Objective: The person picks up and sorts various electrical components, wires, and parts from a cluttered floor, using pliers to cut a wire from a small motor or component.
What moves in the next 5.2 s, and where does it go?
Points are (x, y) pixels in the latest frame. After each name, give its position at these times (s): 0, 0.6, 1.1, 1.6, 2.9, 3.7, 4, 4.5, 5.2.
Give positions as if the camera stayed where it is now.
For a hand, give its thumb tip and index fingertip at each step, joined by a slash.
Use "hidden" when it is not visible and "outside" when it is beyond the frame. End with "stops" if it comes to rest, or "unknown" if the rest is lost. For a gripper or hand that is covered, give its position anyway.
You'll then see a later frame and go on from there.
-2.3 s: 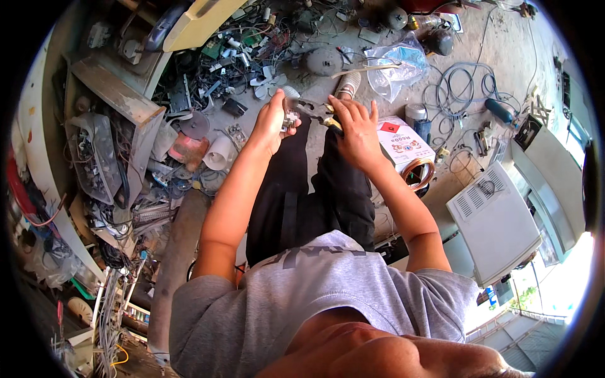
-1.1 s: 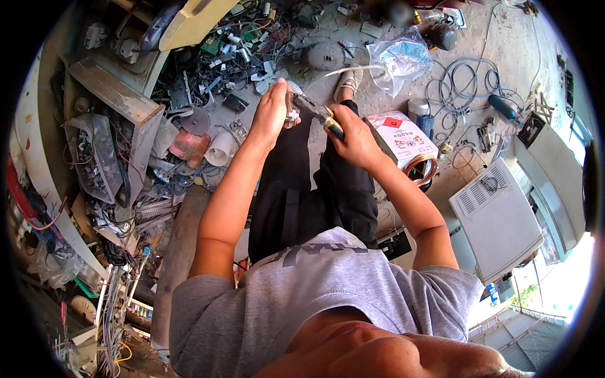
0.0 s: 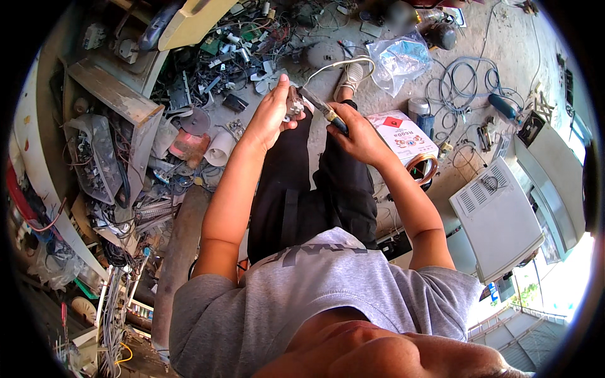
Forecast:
yellow and black pliers: (327, 112) (327, 108) (325, 117) (332, 112) (347, 88) (349, 174) (361, 169) (305, 48) (317, 5)
small metal electrical component: (294, 106) (298, 103) (292, 99) (302, 104) (321, 103) hidden hidden hidden (272, 36)
white wire: (345, 62) (361, 65) (333, 77) (356, 69) (359, 57) (341, 128) (347, 118) (324, 9) outside
left hand: (283, 75)/(299, 95) (287, 80)/(293, 88) (284, 79)/(292, 84) (295, 84)/(297, 85) (315, 83)/(323, 92) (281, 203)/(284, 202) (290, 231)/(289, 230) (318, 80)/(313, 81) (267, 30)/(272, 25)
right hand: (333, 128)/(329, 106) (338, 120)/(338, 104) (320, 136)/(321, 129) (337, 131)/(337, 118) (348, 103)/(348, 91) (365, 182)/(352, 167) (376, 179)/(359, 163) (315, 55)/(309, 41) (315, 12)/(320, 2)

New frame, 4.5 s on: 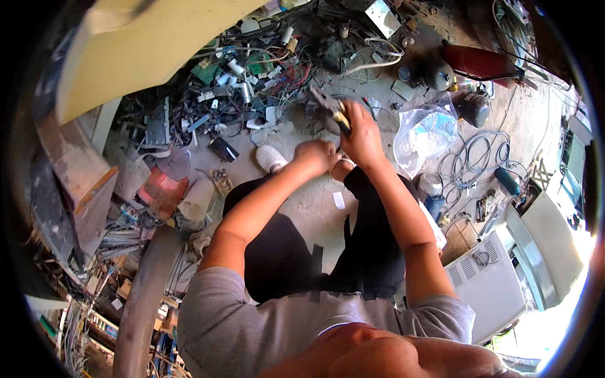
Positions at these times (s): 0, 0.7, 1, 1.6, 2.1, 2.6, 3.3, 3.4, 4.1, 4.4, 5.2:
yellow and black pliers: (336, 113) (375, 55) (403, 59) (419, 55) (319, 84) (311, 101) (352, 112) (354, 113) (345, 125) (350, 131) (350, 131)
small metal electrical component: hidden (289, 80) (291, 62) hidden hidden hidden hidden hidden hidden hidden hidden
white wire: (378, 62) (415, 30) (444, 48) (450, 51) (331, 41) (255, 65) (307, 91) (312, 90) (317, 96) (329, 100) (322, 122)
left hand: (336, 156)/(329, 153) (285, 70)/(292, 64) (286, 67)/(288, 59) outside (313, 57)/(303, 24) (258, 58)/(263, 56) (317, 83)/(320, 77) (322, 85)/(325, 80) (322, 91)/(330, 86) (327, 99)/(337, 92) (333, 97)/(339, 93)
right hand: (348, 127)/(344, 105) (365, 64)/(376, 51) (376, 56)/(386, 50) (390, 52)/(398, 47) (321, 105)/(318, 90) (317, 122)/(308, 102) (345, 122)/(363, 112) (346, 123)/(365, 114) (345, 110)/(363, 97) (337, 95)/(330, 83) (342, 78)/(331, 74)

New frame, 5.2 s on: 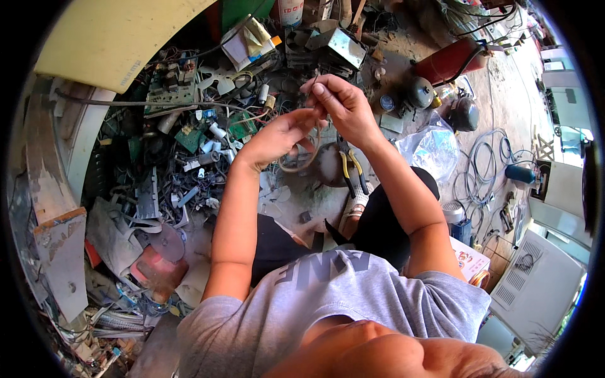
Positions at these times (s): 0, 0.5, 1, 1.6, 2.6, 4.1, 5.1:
white wire: (310, 151) (309, 160) (315, 130) (298, 92) (296, 84) (257, 116) (259, 101)
left hand: (315, 119)/(322, 119) (319, 127)/(328, 138) (297, 123)/(301, 127) (225, 89)/(234, 86) (211, 101)/(211, 103) (138, 118)/(146, 119) (198, 95)/(202, 98)
right hand: (316, 88)/(305, 90) (327, 70)/(312, 76) (341, 57)/(327, 66) (413, 53)/(403, 51) (399, 56)/(395, 53) (357, 93)/(347, 89) (320, 84)/(305, 81)

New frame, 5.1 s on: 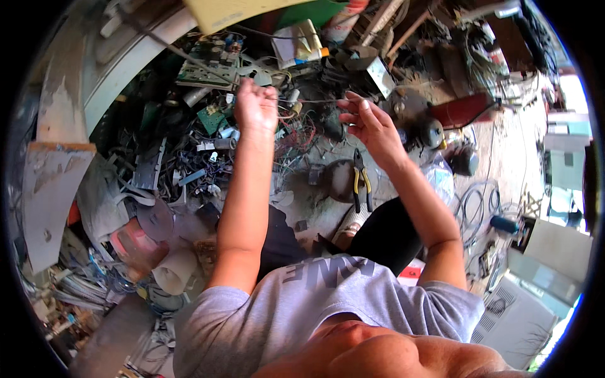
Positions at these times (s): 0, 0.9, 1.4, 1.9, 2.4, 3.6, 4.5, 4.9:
white wire: (307, 101) (345, 115) (343, 110) (346, 116) (351, 112) (355, 113) (354, 120) (353, 108)
left hand: (247, 76)/(251, 80) (329, 111)/(323, 118) (334, 113)/(327, 116) (341, 127)/(340, 98) (340, 119)/(332, 122) (340, 105)/(353, 118) (347, 118)/(352, 131) (342, 106)/(347, 120)
right hand: (368, 104)/(352, 97) (352, 112)/(338, 114) (347, 118)/(332, 126) (350, 120)/(350, 134) (368, 103)/(365, 115) (375, 104)/(366, 115) (366, 107)/(364, 121) (364, 103)/(356, 114)

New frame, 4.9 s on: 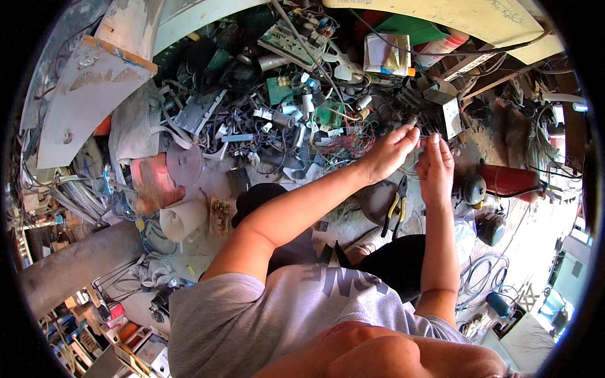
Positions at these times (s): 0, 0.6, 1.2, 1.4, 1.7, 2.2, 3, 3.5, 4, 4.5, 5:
white wire: (425, 138) (425, 116) (411, 138) (399, 139) (381, 137) (390, 135) (405, 132) (397, 140) (385, 148) (390, 130) (390, 112)
left hand: (417, 132)/(415, 147) (408, 111)/(410, 125) (413, 110)/(419, 134) (393, 90)/(406, 122) (364, 75)/(388, 115) (378, 84)/(392, 114) (405, 101)/(416, 119) (394, 92)/(405, 117) (386, 92)/(390, 117) (374, 71)/(386, 94) (380, 83)/(339, 54)
right hand: (436, 137)/(425, 144) (433, 136)/(419, 127) (407, 143)/(396, 147) (401, 144)/(389, 151) (389, 147)/(379, 154) (383, 148)/(387, 144) (411, 140)/(394, 143) (410, 139)/(386, 149) (390, 145)/(387, 152) (402, 144)/(395, 140) (394, 131)/(392, 127)

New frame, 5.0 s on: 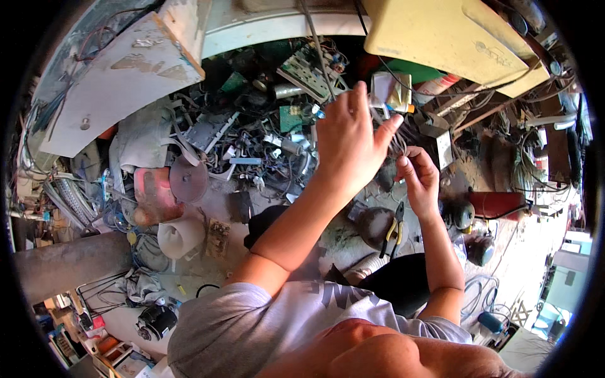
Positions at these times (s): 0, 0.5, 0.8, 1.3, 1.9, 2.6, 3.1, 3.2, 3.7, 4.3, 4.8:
white wire: (397, 142) (226, 22) hidden hidden hidden hidden hidden hidden hidden hidden hidden
bundle of red wires: (369, 173) (369, 173) (369, 173) (369, 173) (369, 173) (369, 173) (369, 173) (369, 173) (369, 173) (369, 173) (361, 158)
left hand: (396, 117)/(364, 90) (135, 340)/(42, 263) (116, 317)/(39, 245) (264, 241)/(484, 101) (465, 210)/(511, 144) (474, 217)/(522, 158) (465, 217)/(500, 156) (475, 233)/(516, 165) (380, 101)/(362, 71) (319, 86)/(312, 73) (348, 112)/(343, 108)
right hand: (400, 158)/(398, 155) (238, 37)/(242, 45) (273, 114)/(273, 98) (348, 247)/(349, 224) (353, 243)/(356, 225) (352, 248)/(352, 227) (351, 248)/(350, 227) (353, 247)/(353, 229) (370, 242)/(366, 223) (353, 182)/(348, 168) (364, 158)/(364, 154)

